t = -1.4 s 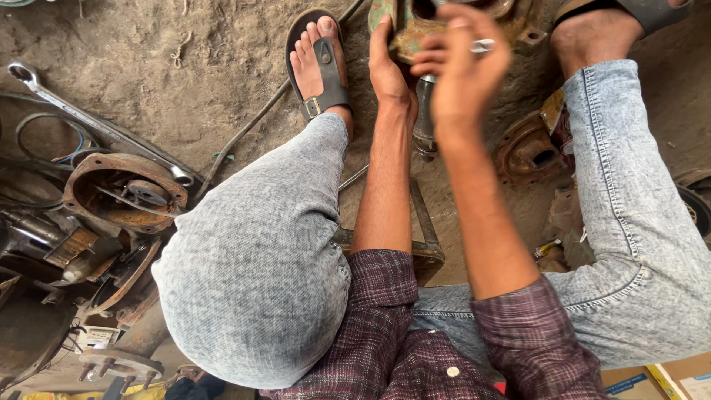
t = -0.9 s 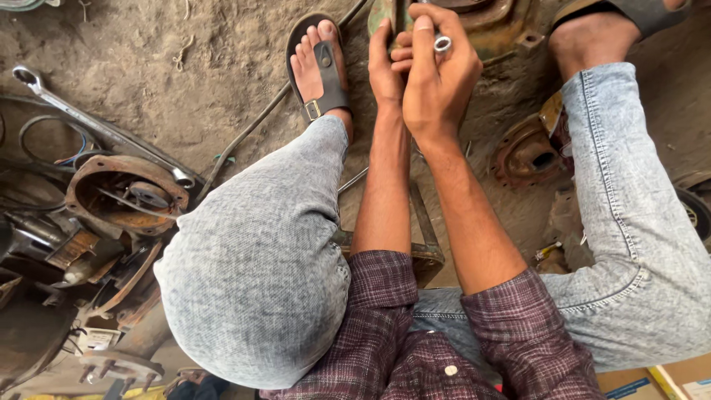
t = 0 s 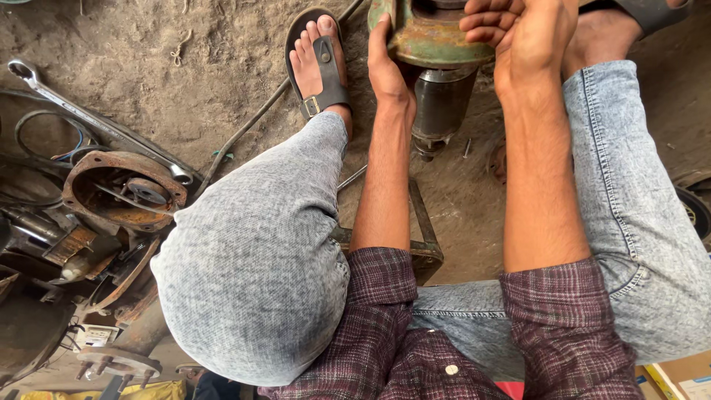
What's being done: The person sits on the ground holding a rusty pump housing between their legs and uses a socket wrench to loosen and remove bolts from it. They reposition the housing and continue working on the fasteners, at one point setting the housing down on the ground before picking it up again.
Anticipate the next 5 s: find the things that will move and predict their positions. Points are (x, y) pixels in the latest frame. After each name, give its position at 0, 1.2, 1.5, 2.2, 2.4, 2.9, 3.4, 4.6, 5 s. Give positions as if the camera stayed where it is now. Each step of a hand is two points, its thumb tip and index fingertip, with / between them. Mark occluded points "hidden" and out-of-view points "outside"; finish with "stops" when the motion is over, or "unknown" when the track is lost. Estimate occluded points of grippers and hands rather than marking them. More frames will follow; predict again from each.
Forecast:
silver socket wrench: hidden (422, 17) (543, 15) (513, 13) (483, 26) (492, 14) hidden (442, 35) (538, 10)
rusty green pump housing with rotor: (447, 47) (469, 35) (443, 46) (439, 44) (428, 45) (425, 47) (445, 46) (486, 36) (443, 47)
left hand: (380, 21)/(398, 6) (381, 2)/(393, 34) (379, 17)/(401, 9) (378, 14)/(399, 2) (378, 15)/(399, 5) (376, 12)/(398, 5) (381, 15)/(401, 3) (382, 12)/(400, 28) (382, 17)/(403, 5)
right hand: outside (408, 17)/(397, 20) outside/(484, 4) (494, 1)/(475, 11) (454, 6)/(435, 15) outside outside (420, 16)/(408, 29) outside/(483, 7)

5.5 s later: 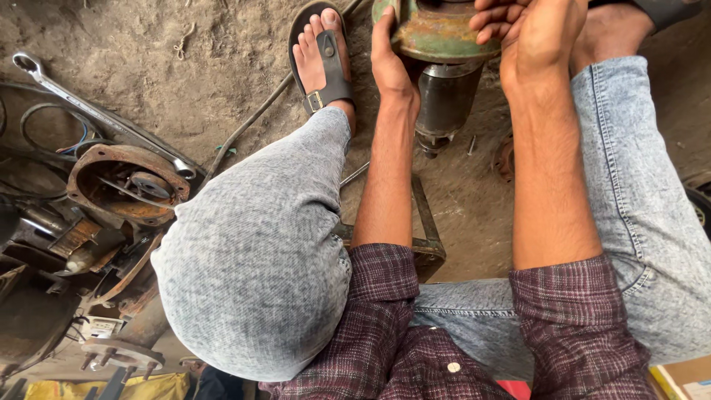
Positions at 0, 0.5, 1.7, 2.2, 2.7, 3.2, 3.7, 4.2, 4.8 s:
silver socket wrench: hidden hidden outside (482, 1) (425, 13) (515, 0) hidden hidden hidden
rusty green pump housing with rotor: (451, 42) (449, 41) (447, 42) (441, 40) (475, 35) (437, 40) (451, 43) stops
left hand: (382, 11)/outside (382, 11)/(404, 0) (386, 14)/(408, 0) (385, 14)/(407, 1) (408, 12)/outside (386, 4)/(417, 0) (388, 8)/outside stops

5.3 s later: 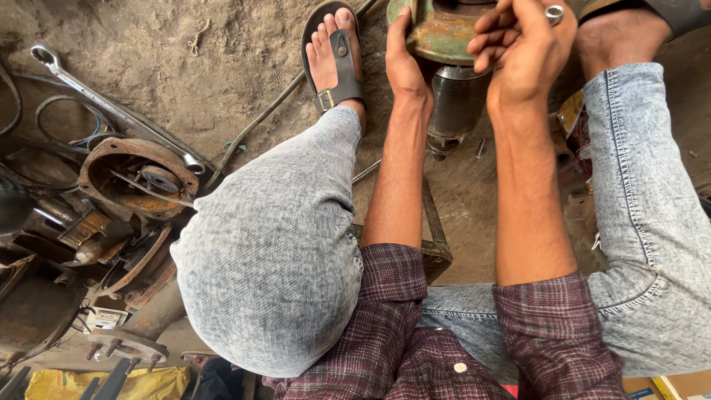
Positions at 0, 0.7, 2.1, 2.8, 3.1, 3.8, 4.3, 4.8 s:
silver socket wrench: (549, 12) (453, 2) outside outside outside outside (463, 4) outside
rusty green pump housing with rotor: (460, 44) (502, 28) (464, 39) (515, 19) (464, 44) (466, 41) (447, 29) (463, 42)
left hand: (400, 13)/(421, 3) (401, 9)/(417, 7) (397, 14)/(420, 3) outside (397, 7)/outside (401, 14)/(423, 3) (401, 13)/(421, 10) (396, 8)/outside
right hand: outside/(502, 16) (448, 14)/(432, 34) outside/(509, 7) outside/(449, 13) outside outside/(516, 1) (461, 10)/(452, 30) outside

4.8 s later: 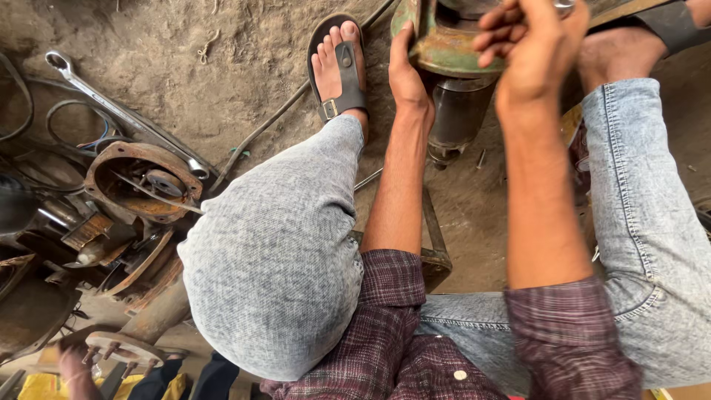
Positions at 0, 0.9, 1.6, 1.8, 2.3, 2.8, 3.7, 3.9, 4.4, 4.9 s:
silver socket wrench: (558, 6) (505, 12) (474, 12) (553, 4) (558, 11) (444, 25) (495, 16) (443, 23) (551, 14) (556, 5)
rusty green pump housing with rotor: (464, 56) (464, 58) (454, 41) (462, 54) (465, 57) (492, 44) (458, 55) (490, 46) (463, 55) (466, 55)
left hand: (400, 23)/(421, 10) (403, 27)/(425, 16) (400, 16)/(429, 11) (402, 18)/(431, 12) (404, 23)/(425, 13) (409, 17)/outside (402, 24)/(425, 16) stops
right hand: outside/(516, 4) (522, 10)/(505, 28) (471, 14)/(455, 35) outside/(510, 2) (528, 4)/(510, 20) (429, 37)/(425, 58) (511, 10)/(493, 30) (432, 35)/(424, 60) outside/(509, 13) outside/(510, 11)

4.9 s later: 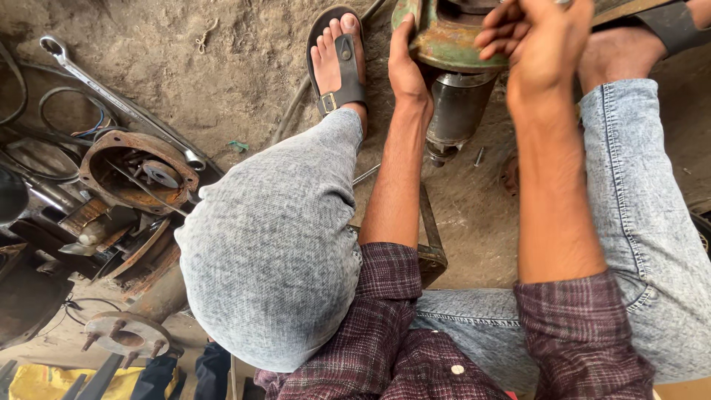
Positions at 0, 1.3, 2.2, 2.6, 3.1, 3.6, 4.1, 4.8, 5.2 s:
silver socket wrench: (559, 2) (494, 1) (499, 1) (577, 5) (534, 5) (492, 6) (489, 19) (468, 16) (457, 14)
rusty green pump housing with rotor: (467, 51) (457, 49) (438, 43) (469, 49) (470, 46) (459, 51) (443, 44) (472, 50) (505, 34)
left hand: (402, 15)/(425, 6) (399, 11)/(419, 3) (402, 5)/outside (406, 5)/outside (404, 14)/outside (402, 14)/outside (411, 6)/(432, 15) (408, 14)/(425, 2) (404, 16)/(419, 0)
right hand: outside/(512, 7) (506, 1)/(489, 25) outside outside/(535, 8) outside (504, 5)/(487, 29) outside/(464, 8) outside (462, 13)/(449, 40)

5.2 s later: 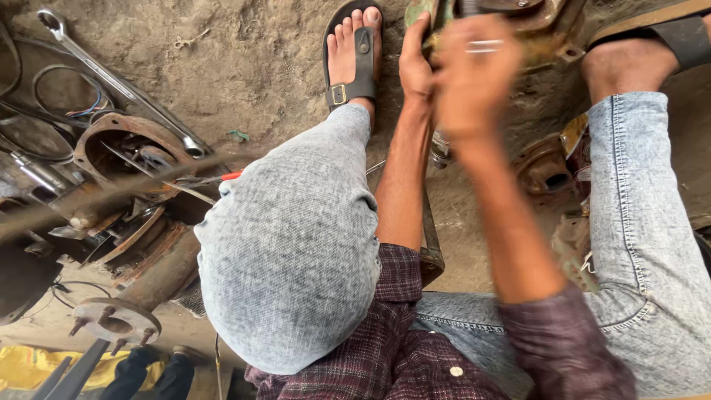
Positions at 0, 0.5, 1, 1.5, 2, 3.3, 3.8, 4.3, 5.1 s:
silver socket wrench: (471, 13) (491, 31) outside (496, 1) outside outside outside (507, 2) (463, 7)
rusty green pump housing with rotor: (517, 36) (530, 38) (479, 44) (468, 45) (480, 45) (487, 42) (484, 46) (463, 44) (503, 38)
left hand: (415, 11)/outside (422, 10)/(442, 12) (419, 5)/outside (418, 6)/outside (415, 2)/outside (421, 9)/(443, 1) (419, 9)/(441, 1) (418, 3)/outside (424, 32)/(445, 25)
right hand: (477, 12)/(461, 39) outside/(462, 15) outside/(550, 8) (510, 1)/(491, 31) outside outside outside/(560, 7) outside/(481, 19) (451, 3)/(441, 40)

